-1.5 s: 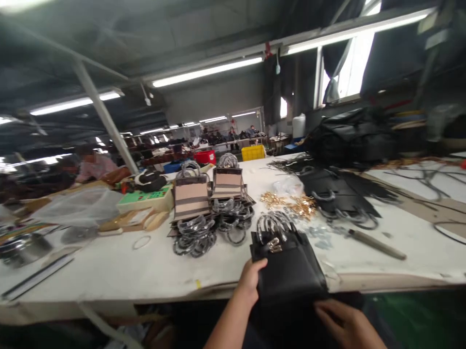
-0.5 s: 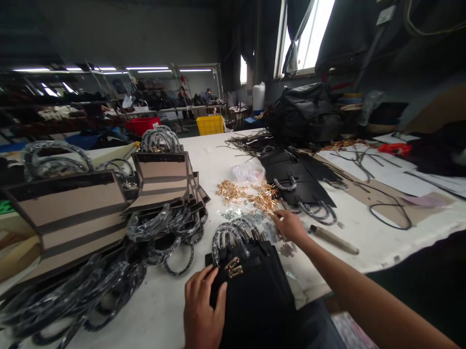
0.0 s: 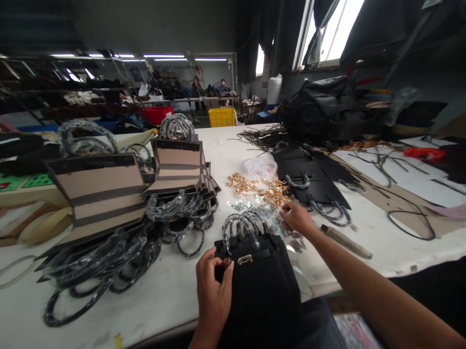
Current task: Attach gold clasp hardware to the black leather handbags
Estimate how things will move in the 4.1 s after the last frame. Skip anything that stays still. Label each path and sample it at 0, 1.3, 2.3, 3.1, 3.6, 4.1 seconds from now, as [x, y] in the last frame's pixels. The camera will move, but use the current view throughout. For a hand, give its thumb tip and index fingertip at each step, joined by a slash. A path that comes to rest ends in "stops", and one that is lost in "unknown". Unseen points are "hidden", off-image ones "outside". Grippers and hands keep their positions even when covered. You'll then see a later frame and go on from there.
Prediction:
black leather handbag panel with handle: [256, 286] [247, 304] [243, 325] [244, 318] stops
small gold strap fitting: [282, 207] [241, 261] [240, 283] [239, 279] [239, 280] [240, 273]
left hand: [226, 263]/[222, 266] [221, 276]/[220, 263] [226, 295]/[225, 274] [230, 281]/[231, 269] [233, 286]/[239, 275] [233, 286]/[238, 272]
right hand: [283, 212]/[283, 212] [247, 266]/[247, 266] [241, 292]/[249, 303] [243, 288]/[238, 283] [245, 286]/[240, 291] [242, 278]/[244, 271]

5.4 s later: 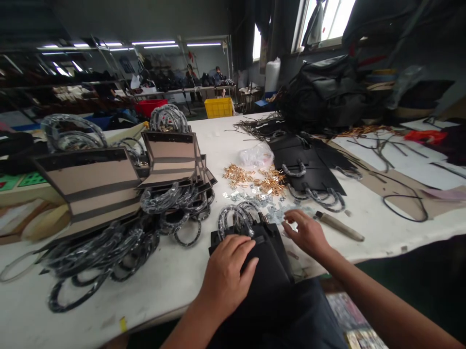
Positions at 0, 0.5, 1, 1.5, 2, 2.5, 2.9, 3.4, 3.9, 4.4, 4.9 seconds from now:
black leather handbag panel with handle: [255, 273] [256, 274] [256, 278] [254, 284] [251, 285] [258, 285] [258, 286] [258, 292] [259, 293] [261, 294] [259, 290]
small gold strap fitting: hidden hidden [298, 239] [271, 261] [269, 248] [268, 236] [267, 239] [269, 248] [269, 246] [269, 246] [275, 250]
left hand: [252, 257]/[258, 244] [251, 251]/[248, 246] [250, 249]/[252, 244] [269, 243]/[272, 236] [282, 233]/[284, 230] [258, 252]/[257, 236] [259, 252]/[255, 236] [260, 253]/[258, 241] [261, 250]/[262, 245] [262, 248]/[262, 251] [266, 254]/[268, 262]
right hand: [285, 221]/[284, 221] [296, 242]/[292, 244] [305, 247]/[297, 241] [273, 267]/[272, 264] [252, 258]/[248, 252] [271, 237]/[271, 239] [275, 248]/[266, 240] [277, 254]/[270, 250] [278, 255]/[270, 246] [277, 255]/[268, 252] [280, 258]/[272, 245]

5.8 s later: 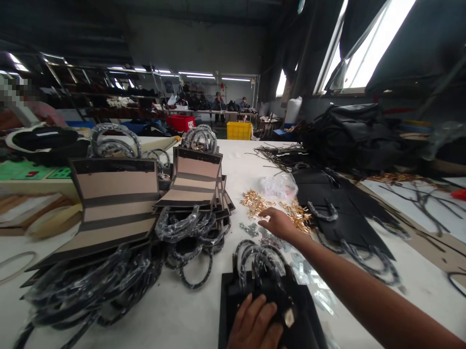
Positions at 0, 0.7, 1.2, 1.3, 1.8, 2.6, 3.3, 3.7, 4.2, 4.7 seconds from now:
black leather handbag panel with handle: [268, 320] [269, 326] outside outside outside outside outside outside outside outside
gold twist clasp: hidden hidden [289, 238] [303, 284] outside outside outside outside outside outside
left hand: [281, 335]/[281, 326] [287, 340]/[283, 327] [285, 336]/[295, 332] [288, 343]/[300, 338] outside outside/[286, 341] outside outside outside outside/[247, 319]
right hand: [261, 222]/[260, 217] [261, 220]/[254, 216] [291, 252]/[286, 232] [308, 302]/[298, 271] outside outside outside outside outside outside

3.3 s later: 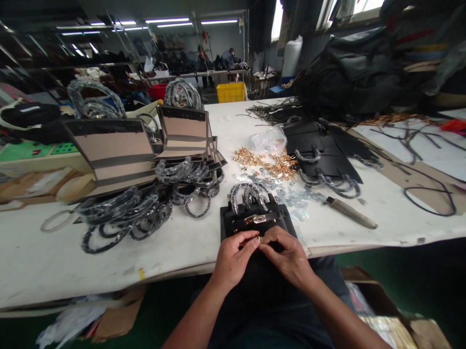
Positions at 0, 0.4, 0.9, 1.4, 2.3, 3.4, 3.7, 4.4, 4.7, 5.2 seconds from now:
black leather handbag panel with handle: [259, 257] [259, 257] [259, 257] [258, 256] [262, 248] [259, 251] stops
gold twist clasp: [260, 239] [256, 239] [259, 238] [258, 237] [269, 216] [250, 216] [251, 219] stops
left hand: [258, 240]/[260, 234] [258, 243]/[259, 234] [259, 243]/[259, 236] [240, 240]/[229, 220] [233, 216]/[245, 215] [229, 218]/[246, 215] [229, 217]/[247, 216] [228, 217]/[246, 217] [228, 218]/[243, 215] [229, 219]/[241, 216]
right hand: [263, 245]/[265, 247] [263, 240]/[259, 240] [265, 237]/[261, 238] [264, 240]/[260, 240] [272, 219]/[265, 213] [258, 222]/[249, 216] [256, 221]/[249, 218] [254, 222]/[250, 220] [254, 223]/[249, 221] [254, 222]/[250, 226]

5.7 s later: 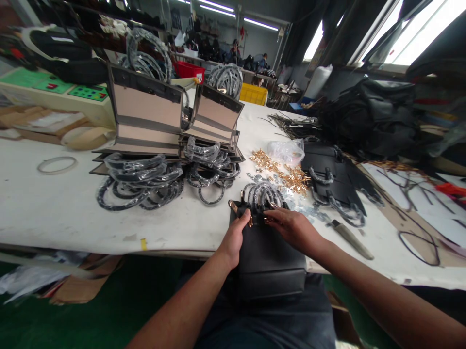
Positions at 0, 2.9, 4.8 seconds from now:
black leather handbag panel with handle: [269, 250] [220, 122] [220, 122]
right hand: [271, 221]/[264, 219] [273, 169]/[269, 167] unknown

